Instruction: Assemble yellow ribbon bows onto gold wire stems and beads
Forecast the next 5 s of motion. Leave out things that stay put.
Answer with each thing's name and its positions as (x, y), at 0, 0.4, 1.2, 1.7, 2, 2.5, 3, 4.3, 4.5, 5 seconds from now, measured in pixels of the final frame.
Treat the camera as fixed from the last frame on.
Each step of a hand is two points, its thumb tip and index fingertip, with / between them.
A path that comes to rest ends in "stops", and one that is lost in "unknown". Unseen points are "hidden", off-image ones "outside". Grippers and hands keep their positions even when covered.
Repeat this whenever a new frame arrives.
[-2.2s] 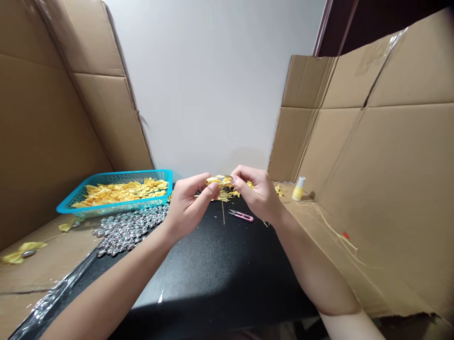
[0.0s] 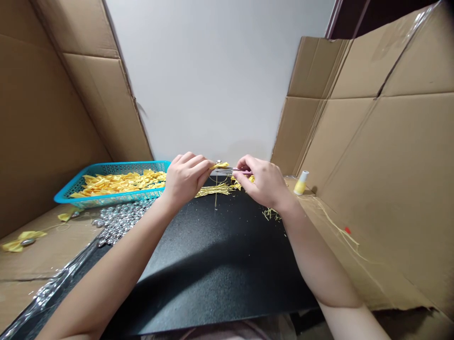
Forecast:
yellow ribbon bow with gold wire loop and bead: (219, 165) (220, 166) (220, 168) (221, 173) (220, 177) (220, 177) (219, 177) (218, 179) (217, 177) (217, 176)
pink thread snips: (238, 171) (239, 170) (240, 172) (237, 175) (235, 178) (235, 179) (236, 181) (242, 176) stops
left hand: (214, 168)/(213, 169) (215, 169)/(213, 171) (215, 170)/(214, 173) (217, 174)/(214, 177) (217, 178)/(213, 180) (216, 178)/(213, 180) (215, 177)/(212, 180) (217, 178)/(218, 191) (218, 175)/(220, 189) (217, 175)/(220, 191)
right hand: (236, 172)/(238, 173) (235, 171)/(238, 173) (235, 171)/(238, 174) (233, 176)/(236, 177) (232, 179)/(235, 179) (232, 179)/(234, 179) (234, 180)/(236, 180) (240, 180)/(242, 178) stops

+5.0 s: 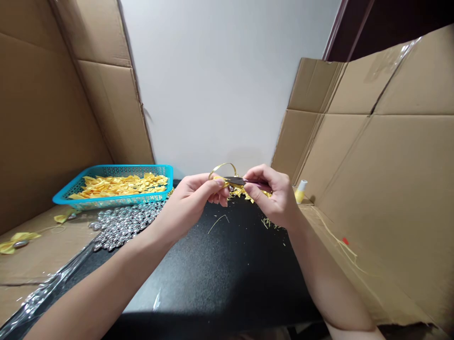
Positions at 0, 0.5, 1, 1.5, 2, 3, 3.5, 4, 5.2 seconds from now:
yellow ribbon bow with gold wire loop and bead: (223, 182) (224, 183) (226, 177) (227, 178) (230, 182) (232, 182) (242, 181) (249, 183) (261, 186)
pink thread snips: (245, 182) (245, 183) (237, 199) (234, 206) (238, 209) stops
left hand: (224, 181)/(225, 197) (226, 182)/(226, 199) (223, 179)/(224, 195) (225, 179)/(226, 196) (231, 181)/(225, 200) (219, 179)/(215, 189) (233, 183)/(228, 191) (231, 183)/(232, 188) (208, 170)/(209, 170)
right hand: (245, 187)/(246, 185) (244, 189)/(246, 187) (237, 199)/(240, 198) (233, 207)/(235, 204) (238, 174)/(242, 193) (241, 177)/(246, 194) (244, 169)/(239, 174) (249, 169)/(246, 178) (261, 178)/(260, 180)

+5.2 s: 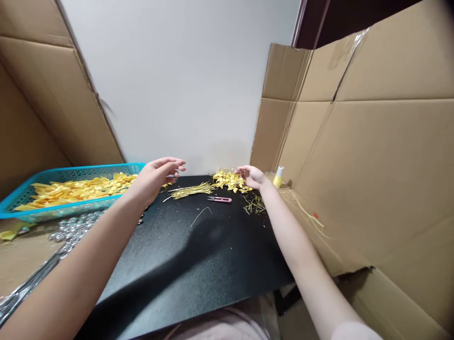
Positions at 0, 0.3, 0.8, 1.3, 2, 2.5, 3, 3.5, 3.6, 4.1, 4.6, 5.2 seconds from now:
yellow ribbon bow with gold wire loop and bead: (240, 176) (260, 177) (255, 181) hidden hidden hidden hidden hidden hidden hidden hidden hidden
left hand: (181, 164)/(183, 165) (182, 166)/(184, 166) (186, 170)/(188, 170) (177, 164)/(178, 165) (144, 155)/(147, 156) (139, 151)/(144, 154) (70, 154)/(77, 155) (58, 204)/(67, 198) (79, 201)/(85, 195) (106, 197)/(102, 193) (192, 212)/(191, 208) (197, 217)/(192, 212)
right hand: (239, 168)/(239, 170) (261, 169)/(261, 170) (257, 174)/(256, 176) (256, 175)/(256, 174) (251, 167)/(249, 167) (218, 170)/(219, 171) (221, 171)/(220, 170) (230, 222)/(228, 226) (229, 223)/(227, 227) (230, 222)/(228, 226) (200, 219)/(202, 210) (199, 224)/(201, 216)

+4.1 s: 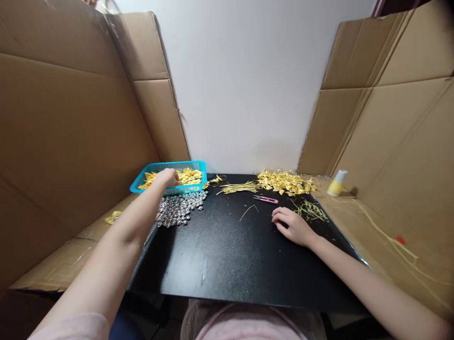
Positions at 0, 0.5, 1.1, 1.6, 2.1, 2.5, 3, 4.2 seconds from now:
yellow ribbon bow: hidden (246, 206) (247, 210) (248, 218) (248, 223) (246, 227) (246, 230) (249, 229)
left hand: (180, 184)/(177, 181) (243, 205)/(241, 202) (247, 211)/(242, 206) (244, 215)/(247, 215) (247, 223)/(244, 224) (247, 223)/(243, 226) (249, 225)/(245, 230) (253, 231)/(243, 229)
right hand: (278, 222)/(275, 225) (250, 213)/(251, 205) (248, 218)/(250, 210) (250, 214)/(250, 213) (249, 219)/(249, 219) (252, 225)/(250, 226) (249, 228)/(253, 227) (253, 229)/(257, 229)

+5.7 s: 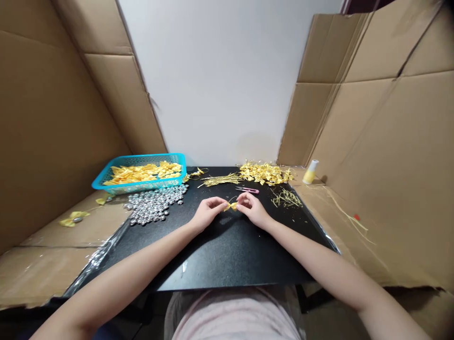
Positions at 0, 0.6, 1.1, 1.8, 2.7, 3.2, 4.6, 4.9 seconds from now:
yellow ribbon bow: (231, 206) (182, 180) (153, 203) stops
handful of yellow ribbon bows: hidden hidden hidden (144, 150) (234, 219) stops
left hand: (229, 205)/(227, 207) (184, 181)/(182, 185) (134, 180)/(130, 172) (152, 149)/(149, 147) (232, 204)/(232, 200) (231, 202)/(231, 206) (232, 202)/(228, 204) (231, 207)/(229, 209)

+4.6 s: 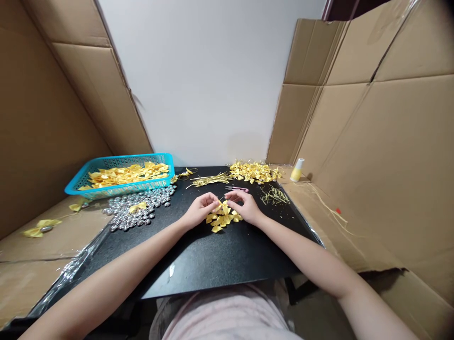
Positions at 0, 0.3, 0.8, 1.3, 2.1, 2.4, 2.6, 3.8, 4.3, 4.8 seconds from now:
yellow ribbon bow: (223, 206) (223, 208) (223, 211) (222, 213) (222, 210) (220, 208) (224, 207) (209, 192) (147, 200) (146, 200)
yellow ribbon bow: hidden hidden hidden hidden hidden hidden hidden (237, 217) (237, 217) (236, 206)
left hand: (222, 202)/(218, 205) (221, 208)/(219, 209) (221, 210)/(218, 211) (219, 212)/(216, 216) (217, 207)/(213, 211) (221, 212)/(213, 209) (222, 209)/(218, 210) (201, 194)/(198, 196) (150, 187)/(142, 191) (223, 205)/(220, 204)
right hand: (227, 203)/(225, 198) (225, 204)/(225, 205) (226, 207)/(226, 211) (226, 209)/(226, 213) (225, 207)/(227, 210) (223, 208)/(223, 205) (222, 209)/(224, 202) (224, 205)/(224, 197) (235, 216)/(233, 212) (234, 201)/(237, 200)

